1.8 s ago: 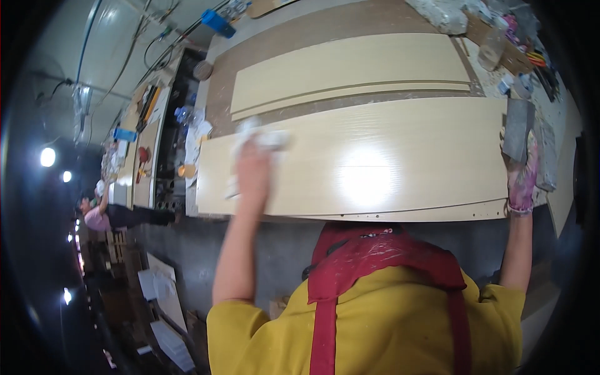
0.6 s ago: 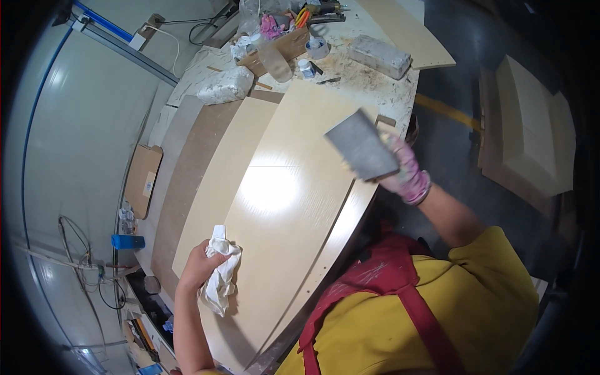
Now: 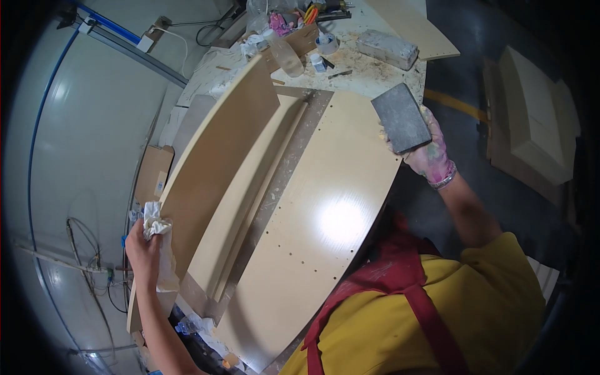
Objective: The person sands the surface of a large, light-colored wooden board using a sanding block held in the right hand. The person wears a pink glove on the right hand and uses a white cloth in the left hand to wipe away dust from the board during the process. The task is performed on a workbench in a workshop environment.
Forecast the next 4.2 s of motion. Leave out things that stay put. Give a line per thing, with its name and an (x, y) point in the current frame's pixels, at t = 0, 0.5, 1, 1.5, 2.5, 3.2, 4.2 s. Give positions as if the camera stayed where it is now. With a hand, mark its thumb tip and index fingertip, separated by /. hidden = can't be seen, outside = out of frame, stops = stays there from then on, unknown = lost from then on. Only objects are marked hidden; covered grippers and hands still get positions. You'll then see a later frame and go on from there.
white cloth: (160, 239) (190, 218) (209, 200) (274, 243) (351, 135) (231, 323) (300, 250)
gray sanding block: (401, 118) (403, 119) (403, 122) (438, 85) (401, 105) (397, 92) (386, 90)
light wooden board: (208, 169) (231, 173) (247, 170) (230, 182) stops
left hand: (155, 233)/(149, 231) (186, 202)/(187, 199) (204, 185)/(204, 182) (275, 250)/(275, 234) (352, 136)/(344, 127) (242, 319)/(237, 317) (318, 251)/(300, 236)
right hand: (427, 106)/(394, 105) (427, 109)/(399, 104) (423, 111)/(404, 105) (456, 78)/(436, 74) (421, 92)/(394, 94) (415, 79)/(396, 84) (406, 76)/(373, 88)

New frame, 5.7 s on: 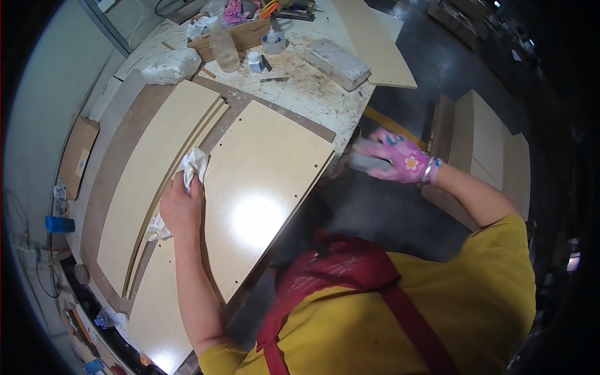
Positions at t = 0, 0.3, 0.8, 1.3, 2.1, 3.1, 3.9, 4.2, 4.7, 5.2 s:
white cloth: (190, 173) (187, 175) (187, 171) (189, 171) (144, 338) (148, 334) (170, 327) (181, 322) (175, 327) (173, 328)
gray sanding block: (366, 159) (262, 190) (317, 145) (254, 262) (196, 329) outside outside (152, 371) (126, 336) (117, 308)
light wooden board with drilled holes: (230, 230) (224, 229) (221, 227) (216, 220) (201, 239) (189, 262) (164, 270) (189, 277) (182, 289) (187, 285)
left hand: (194, 180)/(183, 177) (190, 181)/(180, 177) (189, 179)/(180, 176) (187, 176)/(179, 159) (150, 337)/(140, 331) (154, 329)/(142, 317) (175, 313)/(163, 301) (180, 304)/(171, 294) (179, 314)/(163, 306) (181, 315)/(169, 308)
right hand: (374, 174)/(358, 146) (279, 218)/(251, 188) (323, 173)/(312, 136) (270, 274)/(249, 249) (213, 337)/(196, 326) outside (171, 372)/(156, 367) (161, 368)/(151, 370) (132, 339)/(125, 333) (126, 317)/(117, 303)

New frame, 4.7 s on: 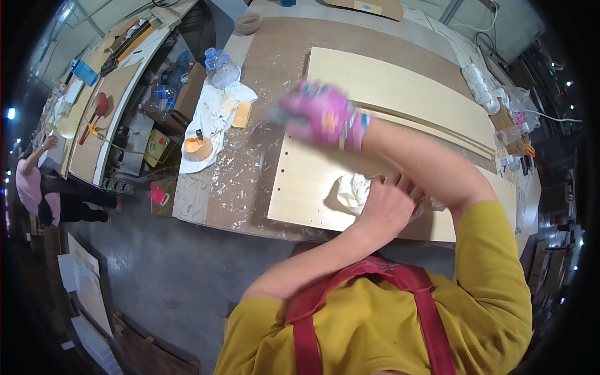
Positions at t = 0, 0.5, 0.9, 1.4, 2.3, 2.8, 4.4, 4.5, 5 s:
white cloth: (356, 192) (356, 191) (403, 192) (379, 186) (367, 176) (237, 121) (248, 249) (206, 260) (234, 222)
gray sanding block: (281, 112) (347, 98) (481, 165) (516, 189) (516, 214) (524, 189) hidden (524, 221) (504, 195)
light wooden board with drilled holes: (412, 187) (418, 192) (416, 193) (425, 198) (420, 195) (419, 201) (380, 189) (393, 189) (411, 191)
left hand: (415, 201)/(419, 181) (409, 202)/(411, 187) (398, 200)/(410, 179) (379, 184)/(382, 166) (362, 179)/(356, 167) (243, 116)/(231, 113) (233, 236)/(224, 209) (196, 247)/(179, 229) (243, 206)/(230, 201)
right hand: (290, 127)/(284, 111) (348, 117)/(346, 98) (477, 173)/(481, 158) (512, 194)/(516, 185) (524, 224)/(517, 211) (532, 196)/(528, 185) unknown

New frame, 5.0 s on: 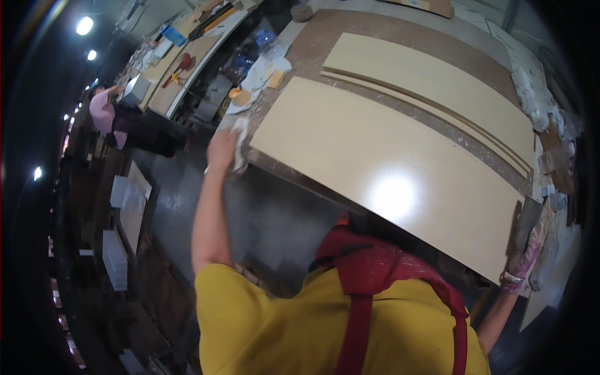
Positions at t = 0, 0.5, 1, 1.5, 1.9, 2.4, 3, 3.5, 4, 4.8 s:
white cloth: (238, 142) (398, 138) (502, 193) (503, 187) (502, 187) (504, 184) (503, 177) stops
gray sanding block: (528, 223) (545, 258) (521, 294) (531, 251) (535, 245) (543, 225) (536, 239) (537, 240) (536, 263) (520, 275)
light wooden board with drilled holes: (398, 164) (413, 178) (474, 219) (477, 212) (473, 213) (475, 208) (473, 214) (476, 215) (482, 214) (485, 217)
left hand: (245, 132)/(241, 129) (450, 177)/(454, 161) (500, 204)/(511, 186) (499, 197)/(511, 183) (499, 197)/(510, 185) (500, 194)/(511, 183) (500, 185)/(509, 174) (499, 185)/(509, 175) (499, 183)/(507, 171) (501, 180)/(508, 169)
right hand: (535, 235)/(536, 218) (547, 267)/(545, 254) (522, 294)/(531, 284) (528, 250)/(541, 238) (534, 239)/(543, 230) (537, 229)/(545, 224) (531, 249)/(538, 242) (528, 247)/(539, 241) (530, 265)/(536, 258) (502, 277)/(524, 268)

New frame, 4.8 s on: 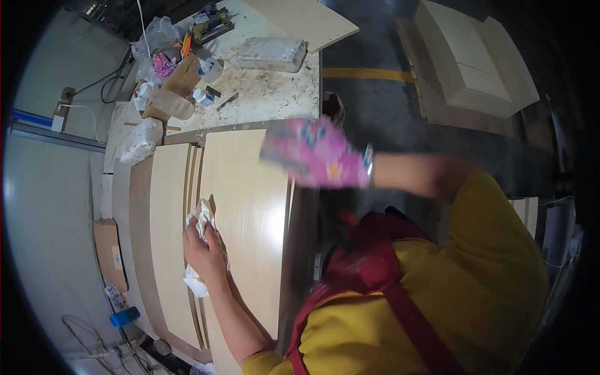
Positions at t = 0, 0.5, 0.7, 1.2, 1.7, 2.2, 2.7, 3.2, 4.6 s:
white cloth: (203, 230) (202, 226) (197, 274) (234, 370) (239, 371) outside outside outside outside
gray sanding block: (277, 150) (271, 283) (263, 256) (272, 351) outside (220, 328) (215, 328) (222, 332) (214, 370)
light wooden board with drilled holes: (244, 244) (245, 266) (242, 300) (246, 344) (243, 344) (256, 363) (242, 351) (245, 341) (246, 336)
left hand: (206, 228)/(194, 220) (202, 225)/(191, 214) (196, 276)/(188, 264) (242, 369)/(217, 358) (242, 370)/(221, 362) outside outside outside (287, 366)/(272, 372)
right hand: (291, 182)/(266, 154) (291, 286)/(264, 271) (288, 276)/(262, 257) (299, 355)/(269, 357) outside (222, 333)/(204, 323) (214, 331)/(201, 326) (226, 336)/(211, 327) (225, 367)/(214, 372)

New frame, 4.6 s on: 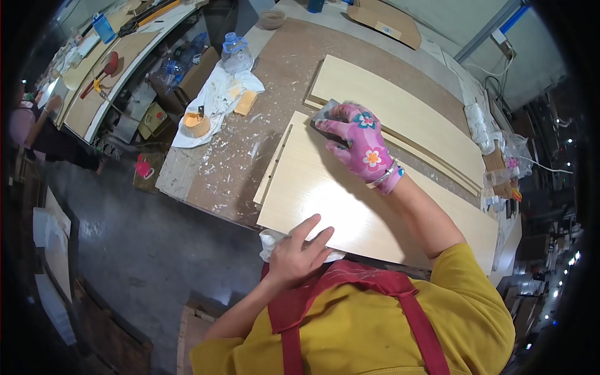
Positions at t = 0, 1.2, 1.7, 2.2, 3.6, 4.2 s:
white cloth: (279, 246) (344, 247) (388, 189) (420, 171) (378, 77) (460, 221)
gray sanding block: (329, 120) (510, 232) (444, 273) (435, 261) (466, 262) (486, 280)
light wooden board with drilled holes: (384, 206) (432, 220) (449, 227) (452, 218) (403, 111) (406, 113)
left hand: (326, 248)/(331, 231) (338, 235)/(346, 215) (412, 187)/(410, 166) (436, 174)/(434, 167) (405, 76)/(406, 72) (450, 245)/(456, 243)
right hand: (332, 144)/(322, 117) (512, 235)/(514, 228) (457, 269)/(442, 251) (447, 258)/(435, 240) (456, 268)/(470, 258) (486, 282)/(487, 280)

